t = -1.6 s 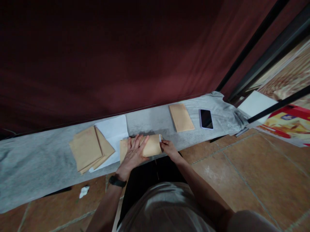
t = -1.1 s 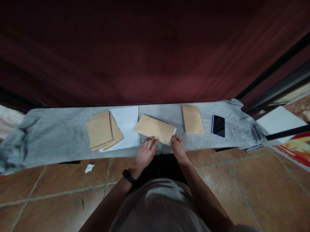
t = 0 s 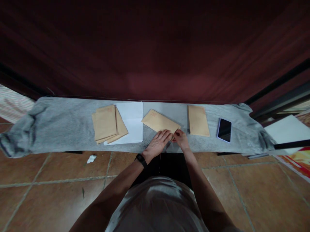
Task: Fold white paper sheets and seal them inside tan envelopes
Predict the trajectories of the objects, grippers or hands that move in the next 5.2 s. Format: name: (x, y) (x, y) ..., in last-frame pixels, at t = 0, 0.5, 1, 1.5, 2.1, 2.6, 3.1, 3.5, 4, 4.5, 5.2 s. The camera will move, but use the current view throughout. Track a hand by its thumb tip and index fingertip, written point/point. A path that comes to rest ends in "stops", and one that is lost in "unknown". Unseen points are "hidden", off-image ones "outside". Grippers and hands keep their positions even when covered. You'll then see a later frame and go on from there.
left hand: (165, 142)/(173, 136) (167, 141)/(171, 134) (169, 138)/(172, 133) (173, 131)/(177, 125) (169, 126)/(171, 120) (163, 118)/(162, 112) (166, 126)/(166, 119) (170, 137)/(172, 129) (172, 145)/(174, 137) stops
right hand: (172, 133)/(173, 134) (174, 133)/(173, 132) (175, 135)/(173, 135) (174, 137)/(172, 135) (172, 137)/(171, 131) (171, 138)/(171, 131) (172, 138)/(171, 131) (173, 139)/(171, 131) (170, 133)/(166, 129) (156, 127)/(154, 121) (166, 119)/(165, 119)

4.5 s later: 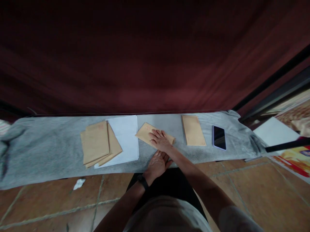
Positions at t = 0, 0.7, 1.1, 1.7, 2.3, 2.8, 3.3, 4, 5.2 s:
tan envelope: (155, 137) (155, 137) (164, 131) (163, 134) stops
left hand: (172, 162)/(172, 154) (172, 161)/(172, 152) (164, 157)/(168, 150) (161, 158)/(164, 152) (162, 157)/(165, 152) (161, 155)/(165, 149) (165, 159)/(167, 150) (166, 162)/(165, 150) (170, 132)/(169, 125)
right hand: (152, 141)/(149, 135) (162, 131)/(161, 132) (168, 131)/(170, 129) (169, 155)/(165, 147) (170, 152)/(167, 151) (170, 149)/(168, 149) (170, 148)/(168, 148) (168, 157)/(166, 149) (171, 156)/(169, 146)

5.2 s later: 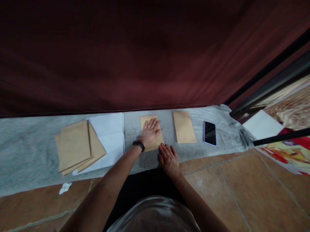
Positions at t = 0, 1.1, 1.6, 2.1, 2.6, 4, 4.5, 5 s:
left hand: (160, 130)/(159, 122) (161, 140)/(161, 131) (158, 162)/(158, 148) (154, 166)/(152, 150) (153, 167)/(150, 150) (148, 152)/(148, 144) (153, 147)/(152, 140) (151, 149)/(144, 139)
right hand: (160, 156)/(158, 146) (160, 156)/(158, 147) (161, 156)/(159, 147) (157, 157)/(156, 148) (160, 156)/(159, 147) (160, 156)/(159, 147) (160, 151)/(158, 145) (155, 149)/(155, 153)

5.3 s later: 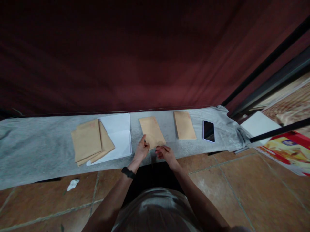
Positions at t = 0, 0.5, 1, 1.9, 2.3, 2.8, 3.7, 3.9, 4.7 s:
left hand: (149, 145)/(146, 135) (155, 138)/(155, 131) (157, 124)/(156, 117) (160, 143)/(162, 135) (159, 154)/(159, 140) (155, 163)/(155, 147) (151, 164)/(152, 148) stops
right hand: (159, 146)/(156, 148) (157, 154)/(156, 145) (157, 153)/(155, 144) (157, 154)/(156, 146) (158, 155)/(155, 146) (158, 153)/(155, 146) (159, 153)/(158, 145) (155, 154)/(153, 146) (157, 155)/(154, 147)

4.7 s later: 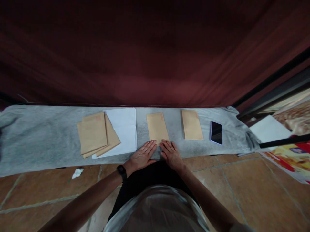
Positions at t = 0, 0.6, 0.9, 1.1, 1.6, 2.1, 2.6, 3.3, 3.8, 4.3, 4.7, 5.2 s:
tan envelope: (157, 128) (158, 128) (157, 129) (157, 129) (158, 129) (158, 128) (158, 128) (158, 129) (160, 121) (161, 129) stops
left hand: (156, 161)/(157, 147) (162, 145)/(162, 136) (165, 132)/(164, 123) (165, 127)/(164, 118) (165, 128)/(165, 120) (165, 138)/(167, 130) (162, 155)/(162, 142) (160, 157)/(159, 144) (161, 140)/(161, 137) (163, 141)/(163, 145) (166, 154)/(166, 148) (165, 160)/(161, 146)
right hand: (162, 153)/(160, 145) (162, 153)/(160, 145) (162, 152)/(159, 144) (162, 152)/(159, 144) (162, 152)/(159, 144) (162, 152)/(160, 145) (164, 152)/(162, 144) (169, 141)/(167, 138) (165, 137)/(162, 133) (166, 152)/(163, 143) (167, 153)/(165, 144) (169, 154)/(167, 145)

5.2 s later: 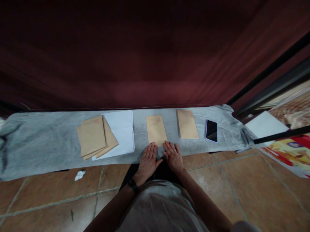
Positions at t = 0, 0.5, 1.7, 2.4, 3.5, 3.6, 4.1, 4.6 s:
left hand: (161, 159)/(157, 146) (159, 159)/(156, 146) (162, 149)/(160, 139) (162, 126)/(160, 118) (164, 146)/(164, 137) (162, 152)/(162, 141) (158, 158)/(157, 145) (157, 158)/(155, 145)

